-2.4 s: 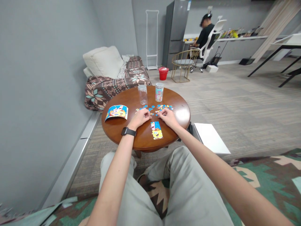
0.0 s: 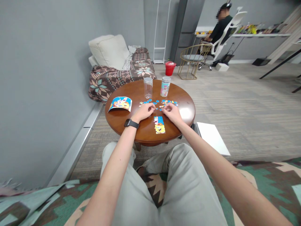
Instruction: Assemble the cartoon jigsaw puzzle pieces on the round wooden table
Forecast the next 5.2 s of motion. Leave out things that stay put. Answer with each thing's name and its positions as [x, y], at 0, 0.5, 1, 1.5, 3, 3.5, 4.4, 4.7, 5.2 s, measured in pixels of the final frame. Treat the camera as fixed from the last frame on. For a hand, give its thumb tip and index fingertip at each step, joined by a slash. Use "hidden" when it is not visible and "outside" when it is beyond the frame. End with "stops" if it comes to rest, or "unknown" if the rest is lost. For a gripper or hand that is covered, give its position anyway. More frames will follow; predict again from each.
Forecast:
right hand: [161, 110]/[164, 110] [164, 111]/[169, 112] [161, 108]/[167, 111] [163, 109]/[160, 108] [174, 110]/[171, 111] [166, 115]/[163, 114] [161, 109]/[162, 109] [160, 111]/[162, 111] [160, 111]/[161, 112]

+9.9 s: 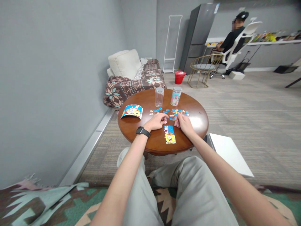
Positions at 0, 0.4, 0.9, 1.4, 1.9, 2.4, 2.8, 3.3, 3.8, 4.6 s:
small yellow jigsaw piece: hidden hidden hidden hidden [175, 122] [168, 121] [168, 121] [168, 121] [167, 121] hidden
right hand: [178, 112]/[175, 121] [175, 114]/[171, 116] [175, 117]/[175, 115] [172, 116]/[172, 118] [173, 114]/[174, 121] [172, 119]/[171, 118] [173, 120]/[170, 120] [177, 119]/[173, 117] [169, 122]/[166, 120] [172, 118]/[173, 117]

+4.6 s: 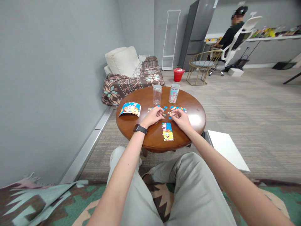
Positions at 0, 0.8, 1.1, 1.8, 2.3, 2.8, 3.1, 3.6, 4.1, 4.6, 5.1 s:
left hand: [162, 118]/[163, 114] [162, 117]/[163, 118] [163, 117]/[164, 117] [159, 118]/[162, 118] [158, 119]/[159, 120] [157, 119]/[158, 119] [157, 119]/[158, 118] [157, 116]/[159, 118] [157, 117]/[162, 115] [161, 117]/[162, 114] [162, 115]/[162, 113]

